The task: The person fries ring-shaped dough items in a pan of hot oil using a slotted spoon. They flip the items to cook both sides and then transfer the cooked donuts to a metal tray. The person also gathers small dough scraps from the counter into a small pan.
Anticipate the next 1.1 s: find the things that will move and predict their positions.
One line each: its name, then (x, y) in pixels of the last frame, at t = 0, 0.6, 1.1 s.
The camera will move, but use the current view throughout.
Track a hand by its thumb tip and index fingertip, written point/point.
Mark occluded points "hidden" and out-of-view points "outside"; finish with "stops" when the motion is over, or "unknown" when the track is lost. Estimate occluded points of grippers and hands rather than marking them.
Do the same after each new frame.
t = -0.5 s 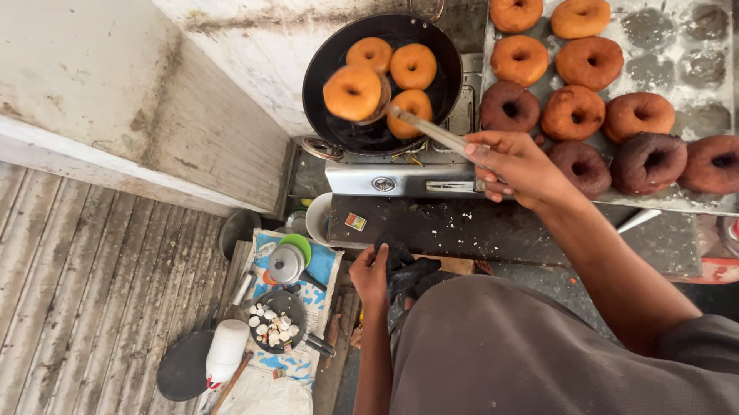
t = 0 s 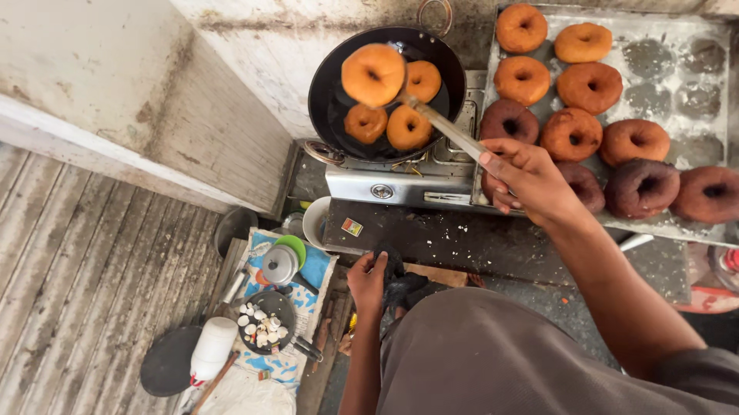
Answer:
metal slotted spoon: (445, 128) (458, 137) (509, 127)
golden fried donut: (373, 75) (404, 100) (454, 70)
right hand: (487, 159)/(474, 154) (494, 161)/(484, 159) (551, 159)/(539, 156)

